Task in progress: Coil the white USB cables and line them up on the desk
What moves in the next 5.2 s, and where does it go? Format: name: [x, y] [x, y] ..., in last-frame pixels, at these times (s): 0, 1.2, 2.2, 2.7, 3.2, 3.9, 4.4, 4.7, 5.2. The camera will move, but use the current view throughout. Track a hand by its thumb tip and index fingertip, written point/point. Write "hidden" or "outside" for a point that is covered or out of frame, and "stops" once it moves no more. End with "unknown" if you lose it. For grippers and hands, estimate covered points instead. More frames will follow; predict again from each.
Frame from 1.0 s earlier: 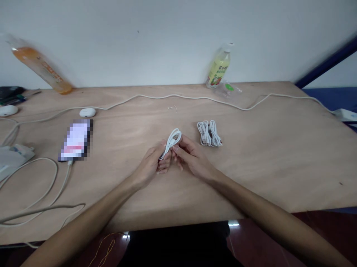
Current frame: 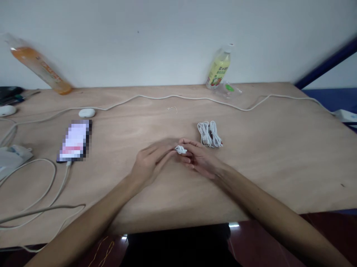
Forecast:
coiled white USB cable: [180, 150] [174, 148] [171, 148] [171, 146] [172, 145] [174, 147] [175, 147] [174, 148] [174, 149]
left hand: [173, 154]/[179, 149] [171, 150]/[178, 143] [176, 145]/[173, 140] [174, 144]/[170, 138] [177, 146]/[169, 135] [177, 147]/[175, 136] [175, 141]/[178, 142] [177, 145]/[176, 138] [179, 149]/[175, 138]
right hand: [176, 146]/[182, 150] [175, 143]/[179, 152] [179, 148]/[173, 151] [176, 141]/[177, 151] [176, 142]/[177, 151] [175, 143]/[180, 150] [174, 143]/[179, 149] [173, 144]/[177, 149] [174, 145]/[175, 150]

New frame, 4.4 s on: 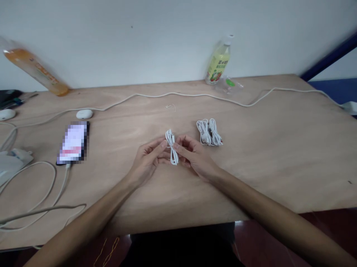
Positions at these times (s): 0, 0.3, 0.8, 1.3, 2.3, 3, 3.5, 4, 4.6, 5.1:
coiled white USB cable: [172, 147] [171, 148] [171, 150] [174, 148] [176, 149] [176, 148] [178, 144] [178, 142] [173, 146] [172, 152]
left hand: [172, 142]/[175, 142] [174, 146]/[174, 138] [175, 150]/[173, 138] [176, 152]/[170, 130] [178, 159]/[176, 140] [178, 158]/[176, 141] [178, 156]/[177, 151] [176, 152]/[178, 151] [171, 151]/[170, 141] [177, 157]/[176, 148]
right hand: [170, 143]/[177, 148] [170, 145]/[175, 149] [171, 146]/[173, 150] [173, 147]/[170, 140] [173, 150]/[174, 143] [172, 150]/[177, 148] [176, 143]/[181, 139] [177, 138]/[178, 136] [175, 141]/[180, 147] [176, 140]/[187, 156]

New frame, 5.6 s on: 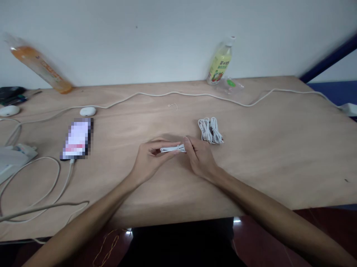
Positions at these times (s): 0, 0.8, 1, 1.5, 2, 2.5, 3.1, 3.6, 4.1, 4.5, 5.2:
left hand: [180, 152]/[182, 144] [180, 152]/[179, 145] [180, 152]/[180, 144] [182, 154]/[179, 145] [178, 152]/[182, 147] [177, 151]/[178, 146] [182, 154]/[180, 148] [181, 154]/[182, 149] [180, 151]/[178, 146] [172, 141]/[179, 146] [178, 150]/[179, 143]
right hand: [182, 138]/[189, 153] [181, 138]/[186, 154] [182, 136]/[186, 154] [180, 137]/[186, 154] [177, 139]/[188, 155] [179, 136]/[185, 155] [181, 137]/[188, 156] [181, 138]/[188, 156] [180, 137]/[183, 157] [183, 135]/[189, 156] [181, 136]/[190, 156]

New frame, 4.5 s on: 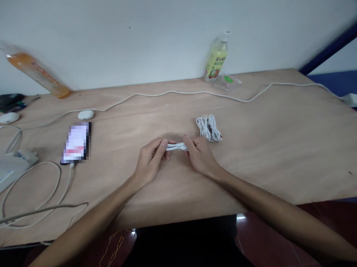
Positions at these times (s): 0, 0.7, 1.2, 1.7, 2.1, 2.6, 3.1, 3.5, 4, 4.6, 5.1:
coiled white USB cable: [176, 147] [175, 147] [176, 150] [171, 146] [176, 144] [175, 136] [177, 137] [176, 133] [190, 124] [213, 124] [211, 126]
left hand: [169, 140]/[177, 146] [176, 150]/[177, 142] [180, 154]/[180, 146] [178, 149]/[174, 146] [174, 147]/[176, 140] [170, 137]/[172, 148] [174, 142]/[174, 149] [180, 149]/[177, 146] [172, 141]/[176, 146] [168, 140]/[173, 146] [171, 142]/[175, 149]
right hand: [181, 134]/[187, 155] [178, 135]/[189, 154] [175, 135]/[189, 157] [175, 132]/[182, 150] [182, 127]/[186, 150] [171, 141]/[174, 142] [172, 136]/[176, 143] [171, 139]/[174, 140] [187, 127]/[187, 128] [209, 123]/[207, 123] [207, 123]/[207, 119]

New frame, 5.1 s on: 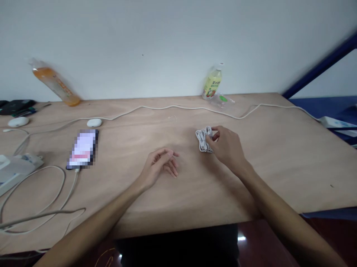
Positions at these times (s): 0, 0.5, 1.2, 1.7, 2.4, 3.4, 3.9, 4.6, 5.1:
coiled white USB cable: [210, 138] [209, 138] [209, 138] [210, 139] [171, 146] [169, 147] stops
coiled white USB cable: [203, 139] [203, 139] [203, 139] [203, 140] [166, 146] [163, 147] stops
coiled white USB cable: [199, 141] [199, 141] [199, 141] [199, 141] [161, 147] [155, 148] hidden hidden hidden
left hand: [176, 151]/[178, 158] [176, 150]/[177, 158] [161, 141]/[168, 150] [164, 144]/[169, 144] [157, 139]/[162, 141] [175, 160]/[160, 130] [174, 167]/[167, 133] [174, 170]/[170, 133] [175, 168]/[170, 133]
right hand: [206, 135]/[206, 132] [206, 133]/[211, 125] [160, 176]/[159, 176] [211, 136]/[207, 131] [173, 143]/[168, 142] [172, 144]/[168, 138] [170, 142]/[163, 134] [168, 145]/[165, 138] [168, 144]/[166, 138]

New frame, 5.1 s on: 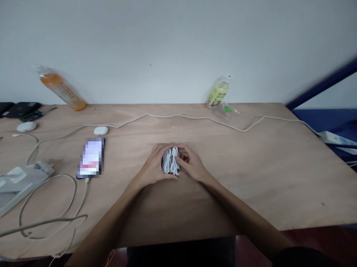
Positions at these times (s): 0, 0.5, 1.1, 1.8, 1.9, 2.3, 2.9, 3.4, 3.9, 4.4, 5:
coiled white USB cable: [175, 160] [175, 160] [176, 160] [178, 161] [178, 160] [180, 161] [176, 162] [176, 171] [176, 163] stops
coiled white USB cable: [167, 161] [167, 159] [168, 160] [168, 157] [168, 158] [153, 155] [150, 158] [145, 160] [149, 159] [153, 156] [153, 157]
coiled white USB cable: hidden [160, 160] [160, 159] [160, 159] [160, 159] [160, 159] [160, 159] [151, 160] [158, 160] stops
coiled white USB cable: hidden hidden hidden hidden hidden [165, 161] [165, 161] [157, 164] [166, 162] stops
left hand: [179, 179]/[176, 146] [168, 153]/[162, 155] [171, 159]/[164, 160] [171, 163]/[162, 163] [171, 163]/[163, 163] [154, 154]/[150, 159] [151, 156]/[145, 161] [146, 153]/[142, 159] [152, 151]/[148, 157] [160, 159]/[157, 161] [160, 161]/[157, 165]
right hand: [174, 157]/[172, 149] [176, 150]/[177, 148] [170, 150]/[179, 158] [176, 148]/[179, 155] [178, 147]/[181, 155] [179, 147]/[183, 156] [165, 149]/[170, 156] [151, 152]/[155, 157] [174, 149]/[177, 155] [177, 154]/[177, 152] [175, 160]/[174, 152]

